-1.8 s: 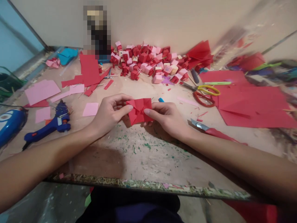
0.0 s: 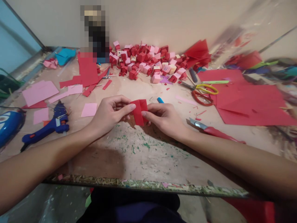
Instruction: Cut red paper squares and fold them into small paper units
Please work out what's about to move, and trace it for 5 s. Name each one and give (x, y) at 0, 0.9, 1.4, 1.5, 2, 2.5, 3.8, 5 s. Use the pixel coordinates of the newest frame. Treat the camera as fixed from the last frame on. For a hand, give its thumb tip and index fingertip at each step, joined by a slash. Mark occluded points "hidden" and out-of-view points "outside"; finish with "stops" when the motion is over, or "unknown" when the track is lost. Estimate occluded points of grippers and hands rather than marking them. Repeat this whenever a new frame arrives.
small folded red paper: (139, 111) (137, 112) (139, 113) (139, 112) (139, 113) (140, 112) (143, 111) (149, 111)
left hand: (138, 106)/(135, 108) (136, 114)/(140, 102) (136, 106)/(137, 111) (136, 106)/(136, 110) (136, 109)/(136, 111) (135, 111)/(138, 108) (137, 111)/(136, 115) (137, 127)/(147, 124)
right hand: (139, 112)/(137, 117) (138, 112)/(137, 112) (139, 109)/(139, 115) (140, 107)/(139, 115) (140, 108)/(138, 115) (139, 110)/(140, 112) (139, 112)/(142, 120) (144, 110)/(147, 116)

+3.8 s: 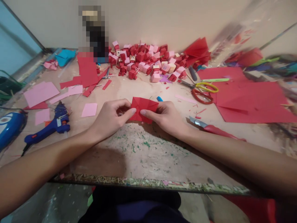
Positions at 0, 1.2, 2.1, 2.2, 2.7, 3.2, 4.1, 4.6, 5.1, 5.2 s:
small folded red paper: (142, 110) (148, 110) (149, 109) (149, 110) (149, 108) (137, 92) (140, 96) (140, 98) (144, 100) (144, 100)
left hand: (137, 110)/(136, 114) (137, 126)/(147, 122) (139, 116)/(145, 110) (139, 118)/(147, 111) (140, 114)/(143, 112) (130, 101)/(130, 102) (135, 103)/(130, 103) (133, 103)/(130, 104) (135, 107)/(131, 106) (135, 107)/(131, 107)
right hand: (138, 111)/(142, 119) (143, 109)/(147, 115) (142, 112)/(144, 115) (144, 110)/(143, 113) (149, 107)/(145, 112) (146, 108)/(143, 101) (147, 102)/(147, 105) (148, 103)/(153, 95) (145, 107)/(146, 111) (145, 106)/(146, 111)

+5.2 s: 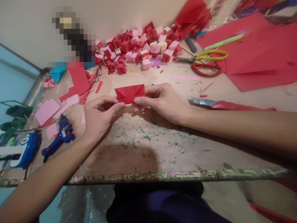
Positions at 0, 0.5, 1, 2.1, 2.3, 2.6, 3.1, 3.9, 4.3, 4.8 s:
small folded red paper: (130, 94) (130, 96) (128, 97) (129, 99) (126, 99) (126, 99) (129, 104) (132, 106) (129, 108) (129, 112)
left hand: (125, 103)/(120, 104) (130, 104)/(125, 98) (128, 103)/(127, 107) (130, 105)/(129, 108) (128, 104)/(128, 108) (128, 104)/(127, 109) (126, 103)/(123, 107) (128, 107)/(123, 107) (121, 101)/(119, 100) (124, 106)/(123, 93)
right hand: (130, 100)/(135, 105) (129, 103)/(136, 108) (128, 105)/(133, 108) (127, 111)/(132, 114) (127, 110)/(133, 115) (127, 109)/(134, 116) (129, 114)/(134, 119) (133, 105)/(137, 113) (131, 108)/(133, 111) (131, 109)/(132, 111)

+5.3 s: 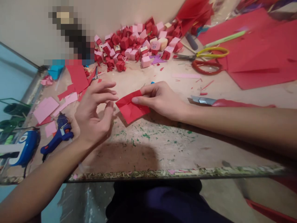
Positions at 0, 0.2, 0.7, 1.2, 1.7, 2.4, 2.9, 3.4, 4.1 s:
small folded red paper: (132, 107) (135, 101) (135, 100) (134, 96) (130, 91) (124, 99) (125, 99) (128, 102) (129, 101)
left hand: (119, 101)/(120, 99) (128, 111)/(131, 109) (133, 117)/(134, 110) (127, 105)/(127, 103) (124, 101)/(124, 99) (130, 101)/(112, 103) (123, 98)/(110, 96) (127, 101)/(118, 89) (127, 102)/(125, 104)
right hand: (129, 101)/(134, 105) (131, 95)/(135, 99) (131, 92)/(133, 96) (131, 92)/(137, 98) (135, 88)/(142, 87) (131, 103)/(132, 102) (129, 104)/(133, 102) (131, 101)/(137, 109) (131, 100)/(132, 105)

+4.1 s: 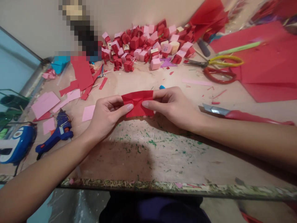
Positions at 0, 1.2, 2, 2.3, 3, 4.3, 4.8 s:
small folded red paper: (138, 104) (137, 109) (141, 109) (144, 103) (142, 104) (133, 89) (134, 91)
left hand: (135, 105)/(132, 107) (136, 106)/(133, 111) (143, 111)/(137, 109) (141, 126)/(134, 101) (138, 111)/(137, 109) (133, 106)/(133, 94) (130, 101)/(129, 102)
right hand: (141, 104)/(140, 109) (139, 106)/(141, 112) (138, 104)/(138, 110) (140, 99)/(141, 103) (139, 102)/(142, 108) (143, 100)/(141, 98) (143, 99)/(144, 100)

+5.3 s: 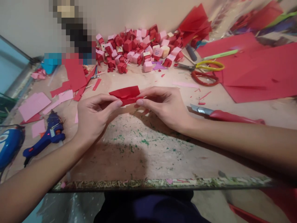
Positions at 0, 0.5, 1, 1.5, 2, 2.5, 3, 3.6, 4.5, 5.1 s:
small folded red paper: (126, 95) (126, 98) (127, 100) (130, 98) (131, 100) (130, 99) (129, 101) (128, 102) (130, 104) (132, 104)
left hand: (122, 101)/(121, 101) (123, 100)/(120, 103) (126, 103)/(115, 90) (126, 104)/(117, 105) (125, 105)/(120, 105) (129, 105)/(126, 102) (128, 105)/(129, 109) (130, 107)/(129, 109) (132, 109)/(132, 109) (133, 110)/(132, 113)
right hand: (134, 101)/(135, 99) (133, 99)/(140, 102) (132, 101)/(137, 92) (131, 99)/(134, 107) (133, 98)/(135, 105) (129, 99)/(134, 107) (127, 106)/(131, 111) (126, 110)/(130, 113) (125, 113)/(131, 116) (125, 113)/(133, 119)

